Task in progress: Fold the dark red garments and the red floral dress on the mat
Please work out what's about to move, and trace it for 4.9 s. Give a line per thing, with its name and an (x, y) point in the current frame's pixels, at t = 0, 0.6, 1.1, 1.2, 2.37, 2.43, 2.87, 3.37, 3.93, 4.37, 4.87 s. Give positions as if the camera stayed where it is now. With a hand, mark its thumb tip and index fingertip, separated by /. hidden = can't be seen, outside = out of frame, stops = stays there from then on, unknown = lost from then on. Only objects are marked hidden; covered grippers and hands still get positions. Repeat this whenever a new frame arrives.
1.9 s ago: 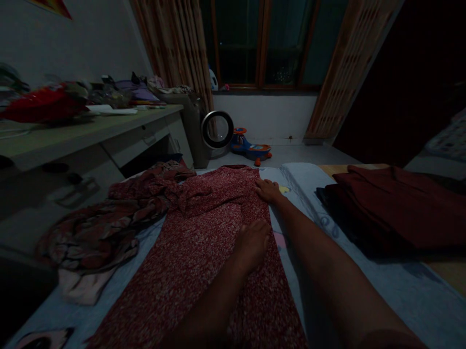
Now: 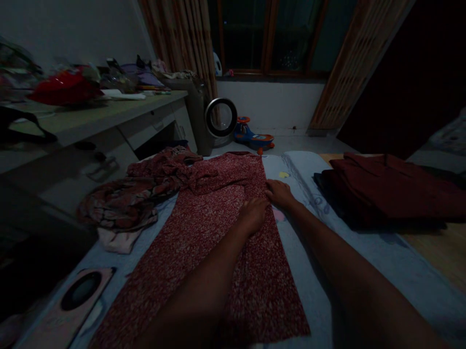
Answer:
left hand: (265, 210)/(271, 204) (269, 210)/(271, 205) (273, 216)/(272, 205) (273, 216)/(271, 205) (284, 242)/(283, 232) (284, 247)/(283, 236) (281, 245)/(282, 235) (281, 249)/(281, 243) (281, 252)/(284, 238) (280, 253)/(284, 238) (265, 239)/(267, 231)
right hand: (266, 191)/(265, 182) (268, 217)/(272, 199) (272, 257)/(280, 216) (274, 266)/(281, 220) (289, 313)/(289, 246) (289, 314)/(290, 247) (293, 304)/(288, 245) (273, 218)/(264, 211) (267, 201)/(263, 192) (264, 204)/(262, 194) (265, 204)/(262, 197)

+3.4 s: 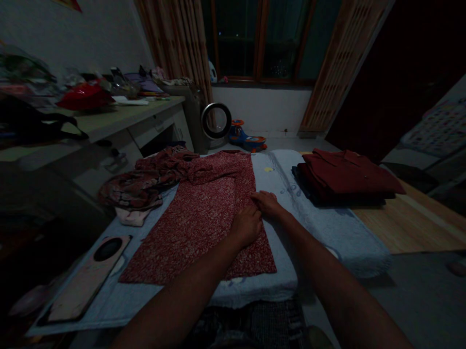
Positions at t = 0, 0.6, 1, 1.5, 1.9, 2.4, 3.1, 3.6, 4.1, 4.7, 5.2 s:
left hand: (260, 222)/(261, 218) (260, 224)/(263, 214) (260, 225)/(263, 214) (249, 215)/(250, 211) (248, 197)/(251, 197) (248, 187)/(254, 186) (244, 186)/(246, 181) (207, 172)/(206, 166) (205, 175)/(206, 172) (210, 161)/(201, 154) (231, 183)/(235, 181)
right hand: (256, 201)/(250, 197) (253, 189)/(250, 182) (250, 191)/(249, 184) (251, 191)/(249, 186) (250, 191)/(249, 183) (246, 197)/(253, 176) (249, 191)/(252, 181) (247, 193)/(245, 185) stops

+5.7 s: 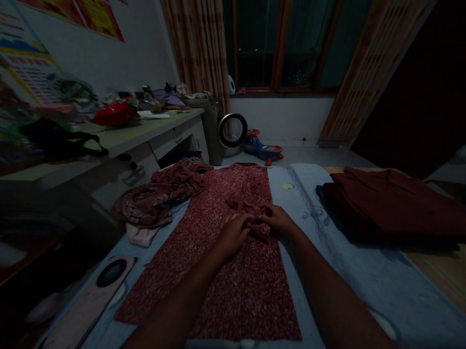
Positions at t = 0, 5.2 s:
left hand: (247, 230)/(256, 224) (239, 194)/(241, 191)
right hand: (258, 217)/(258, 212) (269, 243)/(267, 240)

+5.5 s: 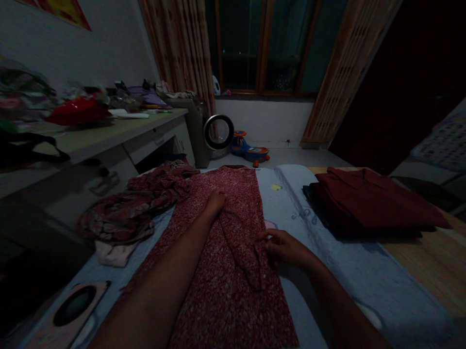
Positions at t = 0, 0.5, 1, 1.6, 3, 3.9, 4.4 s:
red floral dress: (218, 242) (218, 234) (214, 231) (217, 233) (217, 252) (209, 252) (208, 250)
left hand: (226, 196)/(228, 195) (222, 198)/(226, 199) (220, 199)/(224, 197) (226, 199)/(227, 198) (239, 211)/(241, 201) (246, 256)/(257, 247) (238, 274)/(245, 249)
right hand: (263, 247)/(259, 243) (250, 185)/(246, 184) (248, 177)/(243, 173) (248, 179)/(247, 175) (269, 283)/(260, 251) (266, 270)/(262, 235) (262, 270)/(255, 258)

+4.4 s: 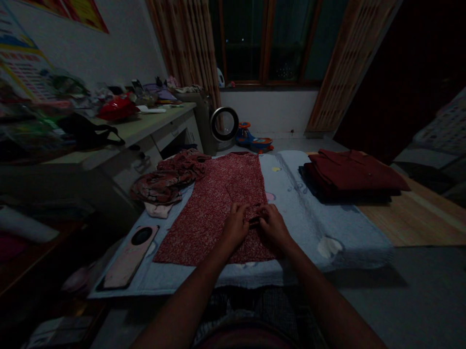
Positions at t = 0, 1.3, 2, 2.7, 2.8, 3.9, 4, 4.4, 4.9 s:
left hand: (245, 222)/(250, 206) (255, 240)/(258, 225) (250, 218)/(255, 216) (243, 189)/(246, 185) (245, 182)/(249, 180) (237, 177)/(237, 174) (237, 177)/(237, 173) (236, 177)/(236, 171) (237, 177)/(237, 177)
right hand: (262, 220)/(257, 212) (264, 213)/(255, 212) (256, 205)/(254, 207) (253, 185)/(252, 187) (250, 181)/(246, 180) (249, 185)/(246, 178) stops

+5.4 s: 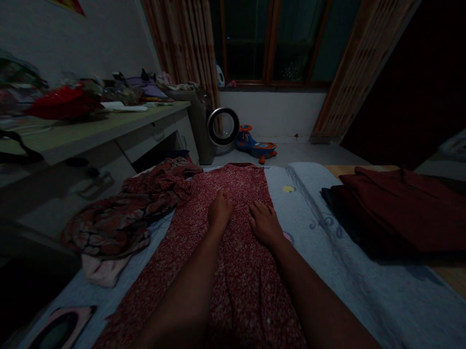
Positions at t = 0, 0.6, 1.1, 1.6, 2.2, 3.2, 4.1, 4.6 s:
left hand: (229, 201)/(228, 195) (249, 212)/(247, 200) (251, 214)/(247, 199) (252, 214)/(243, 199) (252, 212)/(242, 200) (241, 210)/(247, 201) stops
right hand: (250, 217)/(248, 206) (259, 214)/(256, 206) (253, 200)/(247, 191) (254, 198)/(257, 188) (250, 201)/(252, 191) (256, 196)/(253, 192) (257, 198)/(253, 194) (259, 201)/(254, 196)

